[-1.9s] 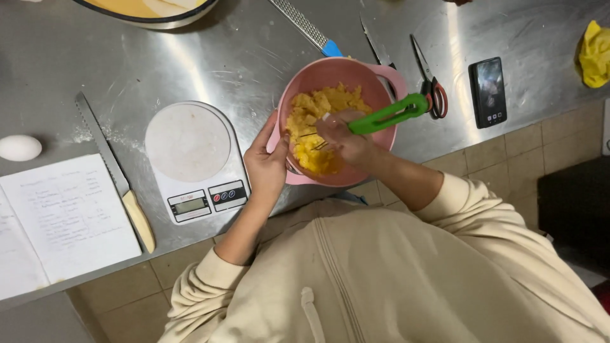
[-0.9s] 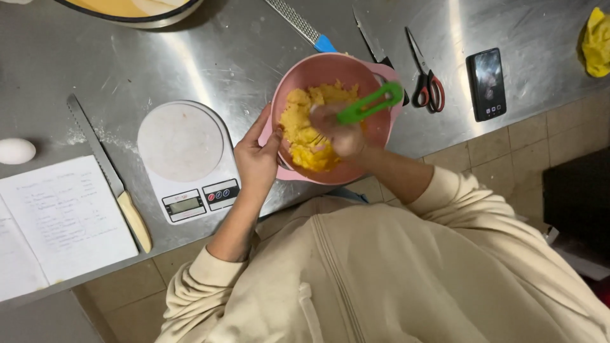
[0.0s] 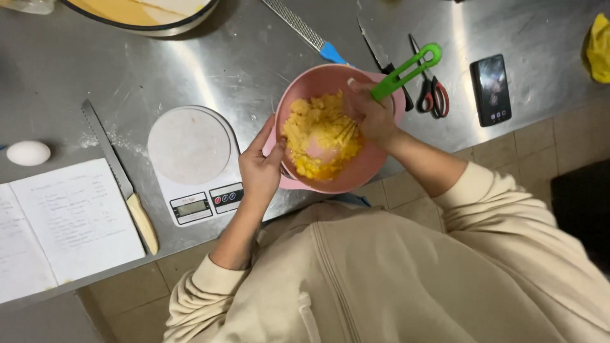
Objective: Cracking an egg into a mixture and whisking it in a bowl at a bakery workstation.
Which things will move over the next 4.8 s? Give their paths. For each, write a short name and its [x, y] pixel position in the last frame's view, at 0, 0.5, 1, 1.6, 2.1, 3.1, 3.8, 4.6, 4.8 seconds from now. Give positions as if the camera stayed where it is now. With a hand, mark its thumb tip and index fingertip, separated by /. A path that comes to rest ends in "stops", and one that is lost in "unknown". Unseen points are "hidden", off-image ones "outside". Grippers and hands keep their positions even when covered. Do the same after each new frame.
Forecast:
pink mixing bowl: [335, 129] [333, 136] [332, 131] [334, 137] [331, 140] [332, 141] [335, 139] stops
green-handled whisk: [377, 94] [356, 141] [351, 98] [349, 88] [359, 120] [354, 120] [355, 95] [325, 109] [342, 94]
right hand: [348, 96]/[350, 117] [340, 91]/[342, 105] [333, 105]/[334, 117] [332, 96]/[335, 113] [341, 108]/[348, 125] [335, 108]/[342, 120] [327, 102]/[333, 115] [308, 123]/[301, 117] [319, 107]/[318, 112]

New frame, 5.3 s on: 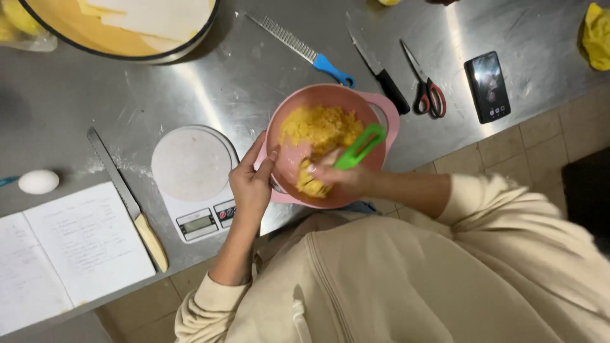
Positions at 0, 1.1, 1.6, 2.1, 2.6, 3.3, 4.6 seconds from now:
pink mixing bowl: [326, 146] [324, 131] [324, 133] [330, 139] [329, 145] [325, 146] [325, 132]
green-handled whisk: [341, 162] [371, 75] [322, 132] [348, 80] [322, 131] [340, 121] [376, 151]
left hand: [273, 150]/[263, 129] [275, 153]/[262, 130] [275, 153]/[264, 129] [280, 156]/[271, 131] [277, 156]/[269, 131] [277, 154]/[268, 130] [267, 156]/[232, 129]
right hand: [308, 144]/[305, 144] [338, 93]/[341, 106] [312, 128]/[320, 136] [314, 96]/[322, 110] [298, 132]/[310, 140] [312, 127]/[311, 131] [377, 171]/[371, 153]

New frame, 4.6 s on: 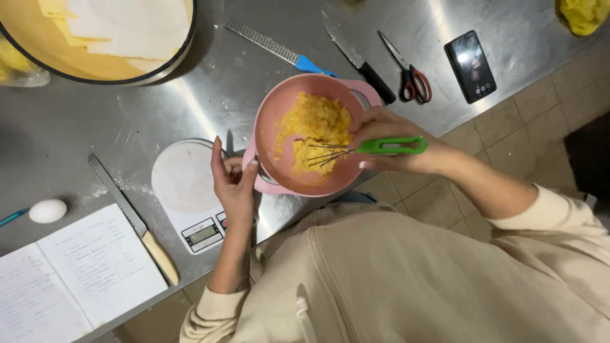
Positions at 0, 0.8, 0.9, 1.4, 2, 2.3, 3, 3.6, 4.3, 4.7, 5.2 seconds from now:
pink mixing bowl: [313, 135] [318, 140] [317, 138] [314, 132] [316, 123] [317, 129] [318, 132] [323, 131] [319, 131] stops
green-handled whisk: [360, 149] [385, 156] [393, 154] [404, 155] [398, 149] [399, 150] [400, 154] [395, 159] [404, 150] stops
left hand: [257, 164]/[221, 141] [270, 132]/[242, 114] [269, 131]/[253, 114] [259, 127]/[254, 110] [264, 126]/[257, 110] [263, 123]/[257, 108] [264, 123]/[259, 108] [267, 123]/[262, 106] [264, 127]/[259, 112] stops
right hand: [363, 168]/[355, 151] [377, 159]/[381, 145] [379, 161]/[391, 147] [396, 160]/[408, 157] [393, 155]/[406, 159] [400, 151]/[409, 168] [402, 151]/[410, 170] [400, 157]/[407, 176] [400, 155]/[408, 161] stops

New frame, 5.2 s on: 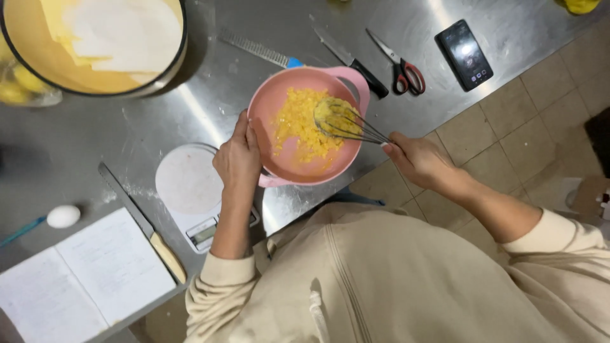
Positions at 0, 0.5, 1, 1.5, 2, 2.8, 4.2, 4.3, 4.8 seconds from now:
green-handled whisk: [388, 142] [386, 143] [389, 146] [387, 146] [381, 139] [376, 137] [384, 141] [388, 135] [352, 103]
left hand: [250, 127]/[245, 112] [248, 125]/[244, 110] [249, 125]/[243, 111] [249, 123]/[244, 110] [250, 122]/[245, 110] [247, 123]/[242, 108] [274, 75]/[284, 78] [275, 79]/[287, 80] [243, 120]/[256, 108]
right hand: [384, 146]/[396, 151] [383, 144]/[395, 148] [383, 148]/[396, 154] [382, 147]/[393, 154] [379, 143]/[389, 152] [375, 134]/[388, 146] [390, 146]/[362, 127] [391, 142]/[360, 123] [350, 107]/[333, 91]

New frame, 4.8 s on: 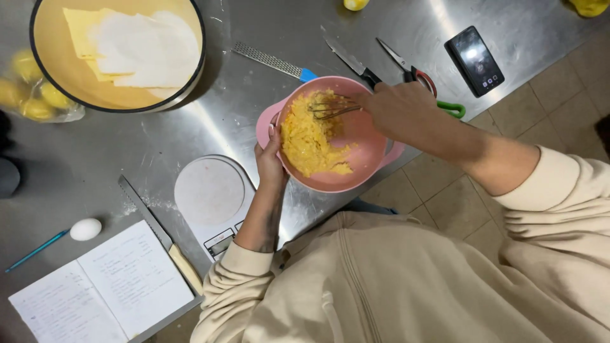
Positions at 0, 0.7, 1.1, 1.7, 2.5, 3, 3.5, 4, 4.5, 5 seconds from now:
pink mixing bowl: [331, 134] [328, 130] [329, 129] [334, 136] [327, 133] [326, 133] [326, 126] [325, 126] [326, 121] [329, 127]
green-handled whisk: [379, 108] [374, 92] [395, 126] [368, 150] [372, 130] [377, 149] [380, 144] [367, 131] [362, 107] [379, 118]
right hand: [378, 112]/[360, 97] [366, 106]/[354, 85] [398, 132]/[391, 124] [351, 166]/[332, 151] [361, 144]/[354, 138] [369, 147]/[362, 142] [371, 146]/[365, 143] [363, 139]/[357, 134] [350, 124]/[343, 117] [366, 134]/[361, 130]

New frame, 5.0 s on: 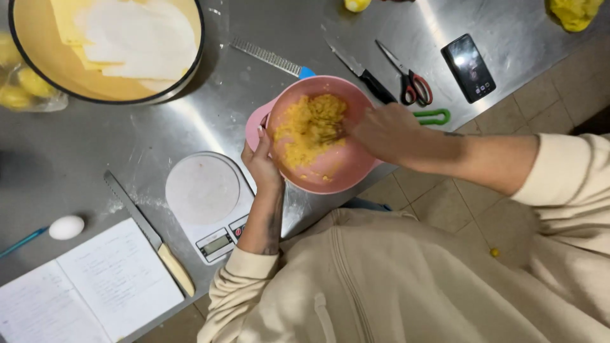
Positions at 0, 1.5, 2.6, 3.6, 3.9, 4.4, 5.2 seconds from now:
pink mixing bowl: [322, 134] [325, 145] [328, 147] [332, 145] [334, 147] [334, 140] [334, 145]
green-handled whisk: [372, 126] [371, 123] [413, 128] [413, 124] [417, 123] [425, 116] [410, 128]
left hand: [259, 128]/[266, 119] [262, 129]/[269, 123] [266, 125]/[275, 119] [274, 123]/[279, 116] [276, 122]/[281, 116] stops
right hand: [360, 142]/[354, 137] [361, 140]/[366, 129] [407, 137]/[404, 121] [415, 122]/[410, 132] [422, 121]/[416, 131] [428, 123]/[419, 127] [415, 128]/[413, 122]

